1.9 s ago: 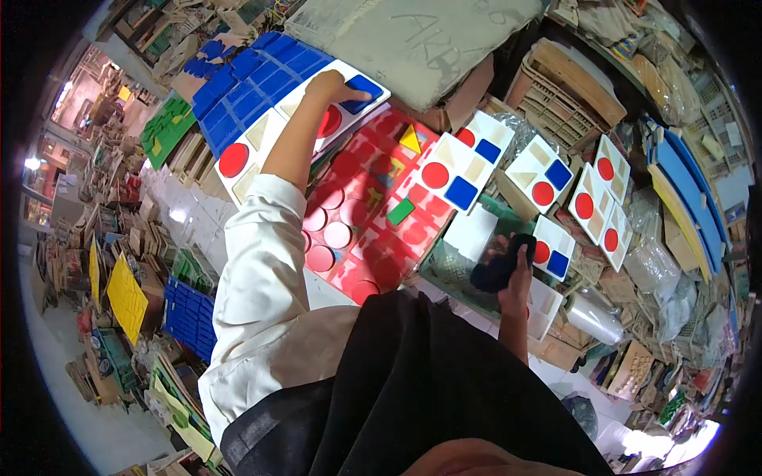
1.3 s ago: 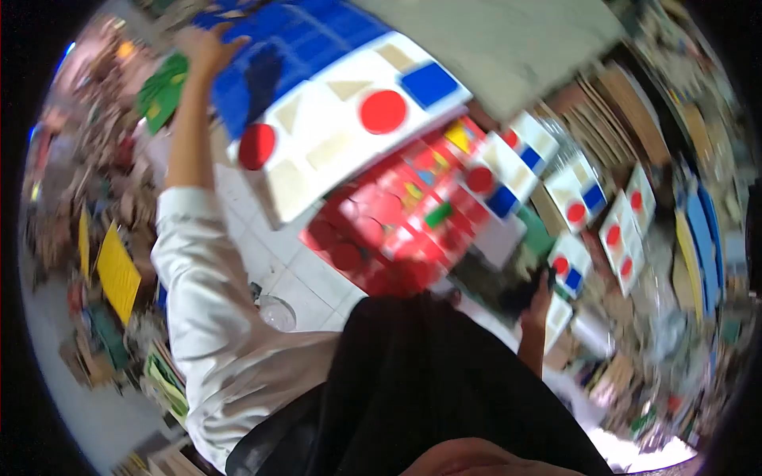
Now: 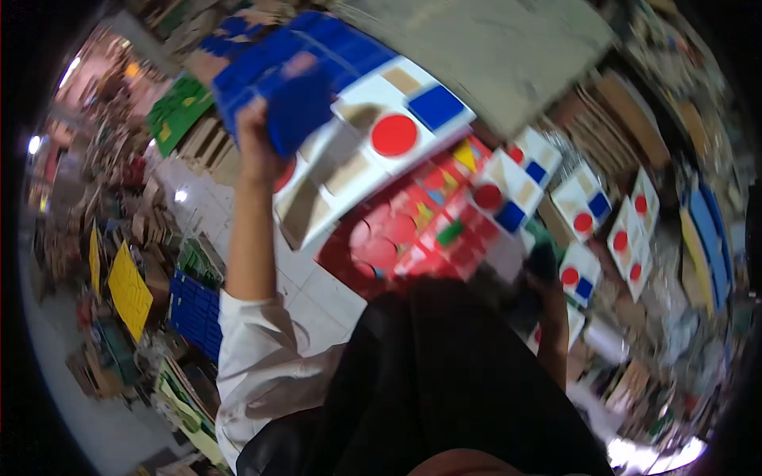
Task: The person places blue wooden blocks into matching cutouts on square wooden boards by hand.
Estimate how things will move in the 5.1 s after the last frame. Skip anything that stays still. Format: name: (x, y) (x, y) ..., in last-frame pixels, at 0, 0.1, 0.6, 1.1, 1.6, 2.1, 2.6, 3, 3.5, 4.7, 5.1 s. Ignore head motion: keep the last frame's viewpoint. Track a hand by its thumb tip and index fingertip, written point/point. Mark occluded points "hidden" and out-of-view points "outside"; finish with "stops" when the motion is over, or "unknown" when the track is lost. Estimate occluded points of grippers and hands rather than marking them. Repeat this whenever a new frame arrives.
dark blue cloth: (533, 283) (552, 274) (549, 299) (570, 288) (583, 286) (590, 297) (586, 295) (563, 275) (559, 255) (528, 268) (536, 289)
blue square wooden block: (298, 111) (453, 217) (520, 310) (556, 324) (550, 314) (547, 288) (552, 306) (543, 317) (507, 327) (300, 207) (300, 207)
left hand: (261, 98)/(312, 70) (433, 181)/(471, 179) (521, 288)/(539, 289) (560, 327)/(569, 312) (552, 318)/(557, 307) (545, 290)/(543, 275) (553, 295)/(553, 293) (553, 299)/(555, 295) (510, 348)/(518, 286) (243, 112)/(233, 94) (257, 78)/(228, 65)
right hand: (529, 279)/(533, 258) (547, 273)/(550, 254) (545, 310)/(554, 295) (575, 294)/(570, 286) (592, 275)/(587, 264) (583, 309)/(591, 298) (586, 295)/(585, 285) (563, 279)/(569, 269) (561, 252)/(561, 244) (530, 263)/(530, 260) (534, 290)/(537, 286)

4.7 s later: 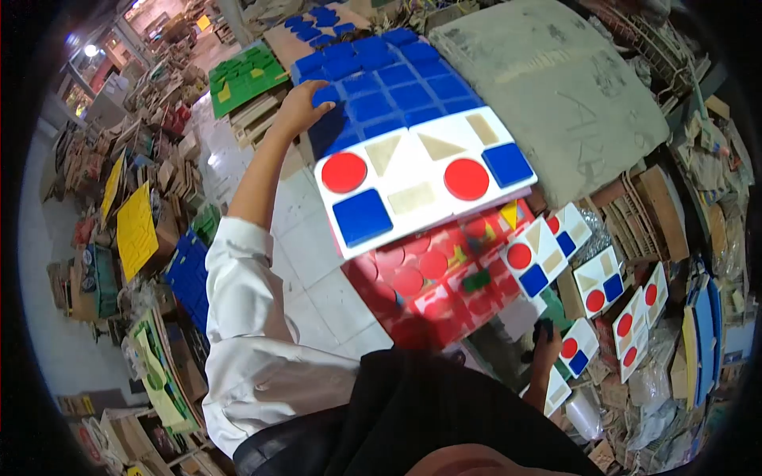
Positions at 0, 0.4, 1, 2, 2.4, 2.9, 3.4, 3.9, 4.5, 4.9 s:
dark blue cloth: (542, 331) (543, 352) (553, 338) (586, 360) (603, 365) (586, 365) (603, 345) (589, 355) (624, 381) (602, 421)
blue square wooden block: hidden (311, 62) (404, 79) (562, 391) (579, 380) (575, 370) (570, 360) (586, 378) (599, 396) (605, 376)
left hand: (331, 105)/(325, 84) (344, 77)/(319, 53) (390, 89)/(403, 63) (574, 387)/(568, 375) (560, 400)/(587, 363) (578, 338)/(586, 346) (573, 344)/(582, 342) (572, 338)/(584, 342) (609, 390)/(603, 387) (614, 370)/(603, 363)
right hand: (546, 327)/(545, 324) (541, 352)/(545, 349) (554, 338)/(563, 325) (582, 365)/(586, 355) (597, 369)/(599, 361) (583, 368)/(591, 362) (605, 338)/(595, 335) (583, 357)/(598, 350) (627, 382)/(621, 373) (612, 418)/(610, 410)

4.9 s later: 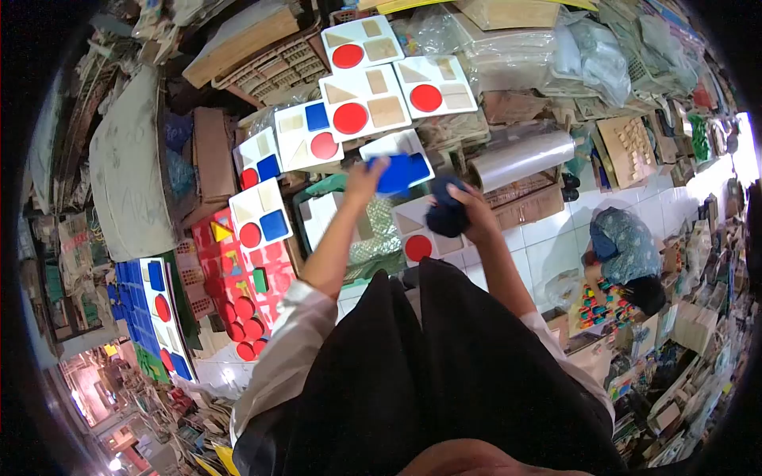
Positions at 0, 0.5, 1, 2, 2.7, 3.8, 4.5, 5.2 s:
dark blue cloth: (446, 207) (511, 223) (507, 217) (304, 352) (265, 373) (314, 414) (355, 383) (270, 314)
blue square wooden block: (391, 174) (389, 108) stops
blue square wooden block: hidden hidden hidden hidden (127, 324) (301, 418) (320, 385) (272, 314)
left hand: (383, 160)/(378, 168) (383, 106)/(370, 109) (365, 120)/(358, 113) (184, 381)/(170, 376) (134, 331)/(123, 328) (269, 410)/(306, 405) (323, 393)/(320, 377) (246, 313)/(275, 298)
right hand: (452, 187)/(441, 184) (522, 206)/(513, 204) (516, 195)/(506, 195) (288, 341)/(294, 332) (253, 362)/(260, 355) (306, 418)/(317, 407) (350, 384)/(351, 373) (262, 322)/(265, 308)

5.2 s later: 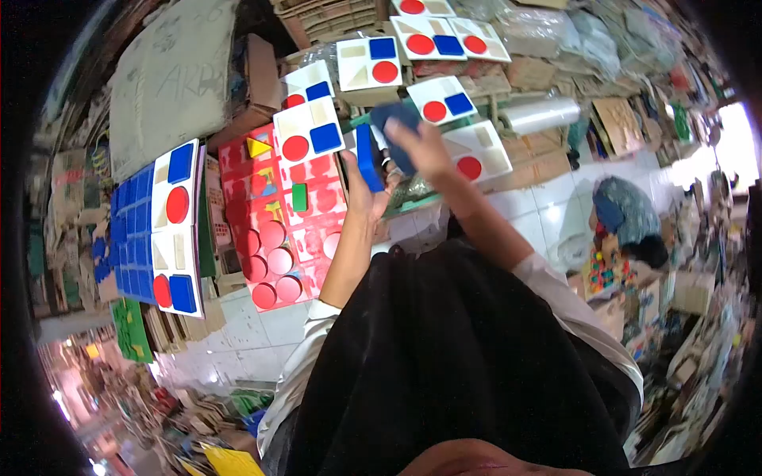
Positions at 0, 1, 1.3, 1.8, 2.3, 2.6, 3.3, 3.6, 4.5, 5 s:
dark blue cloth: (395, 125) (405, 49) (364, 90) (374, 71) (360, 79) (424, 38) (549, 76) (582, 154) (533, 144) (496, 138)
blue square wooden block: (369, 158) (391, 98) (357, 114) (335, 112) (393, 90) (420, 82) (487, 39) (429, 12) (438, 6) (438, 6)
left hand: (336, 155)/(376, 141) (371, 92)/(380, 84) (338, 102)/(352, 88) (295, 121)/(317, 97) (359, 85)/(369, 83) (405, 68)/(425, 71) (483, 34)/(475, 37) (423, 2)/(415, 2) (450, 35)/(442, 28) (118, 250)/(114, 249)
right hand: (388, 128)/(382, 128) (401, 54)/(401, 54) (369, 94)/(362, 81) (374, 80)/(369, 73) (370, 86)/(364, 69) (423, 38)/(416, 43) (547, 74)/(551, 74) (582, 149)/(584, 151) (567, 161)/(570, 160) (486, 158)/(489, 153)

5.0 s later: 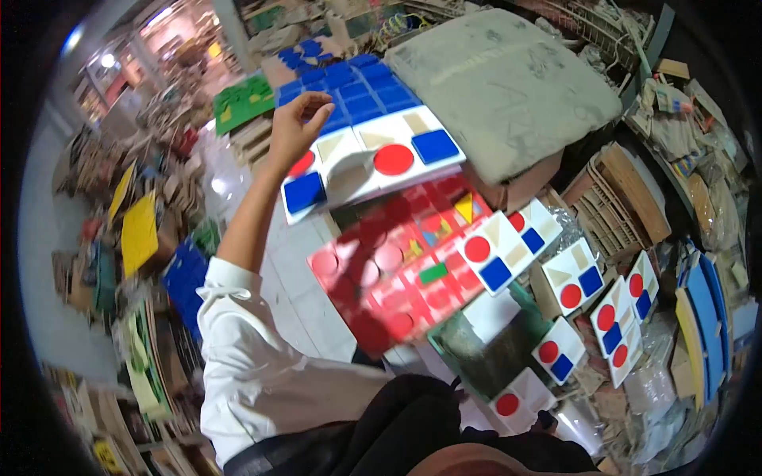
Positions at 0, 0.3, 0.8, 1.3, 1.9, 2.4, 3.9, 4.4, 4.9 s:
dark blue cloth: (544, 420) (486, 441) (481, 398) (466, 313) (475, 385) (490, 412) (422, 347) (331, 348) (387, 369)
blue square wooden block: hidden (332, 78) (338, 73) (344, 112) (439, 314) (480, 408) (362, 369) (342, 364) (323, 394)
left hand: (334, 111)/(332, 104) (328, 88)/(326, 77) (340, 86)/(326, 64) (321, 93)/(360, 100) (470, 371)/(498, 380) (492, 414)/(498, 413) (362, 359)/(390, 356) (339, 338)/(373, 341) (314, 368)/(353, 370)
right hand: (524, 420)/(529, 420) (480, 435)/(487, 433) (482, 450)/(497, 451) (469, 326)/(494, 304) (501, 392)/(514, 385) (483, 415)/(497, 410) (412, 345)/(428, 338) (321, 351)/(337, 329) (376, 369)/(396, 354)

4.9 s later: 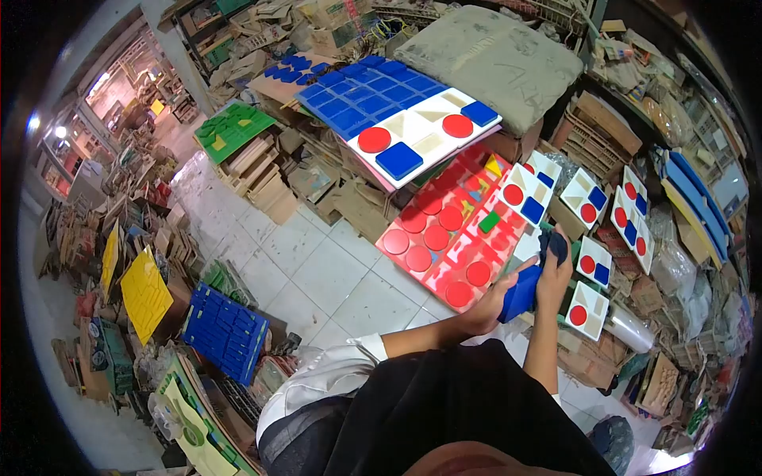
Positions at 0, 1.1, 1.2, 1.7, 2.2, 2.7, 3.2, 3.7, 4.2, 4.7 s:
dark blue cloth: (554, 245) (542, 277) (571, 266) (540, 283) (562, 287) (588, 311) (610, 334) (630, 349) (621, 374) (621, 377)
blue square wooden block: (520, 294) (521, 278) (530, 307) (517, 282) (522, 322) (541, 333) (604, 282) (652, 255) stops
left hand: (513, 267)/(532, 260) (517, 276)/(524, 273) (522, 297)/(527, 289) (520, 291)/(522, 270) (524, 315)/(529, 302) (545, 322)/(542, 322) (603, 278)/(600, 273) (652, 253)/(648, 248) (647, 260)/(643, 253) (648, 259)/(646, 252)
right hand: (548, 249)/(554, 232) (540, 277)/(550, 256) (561, 269)/(567, 255) (543, 285)/(550, 268) (557, 290)/(559, 279) (578, 310)/(585, 303) (613, 325)/(612, 322) (633, 345)/(633, 345) (620, 373)/(620, 375) (620, 374)/(619, 376)

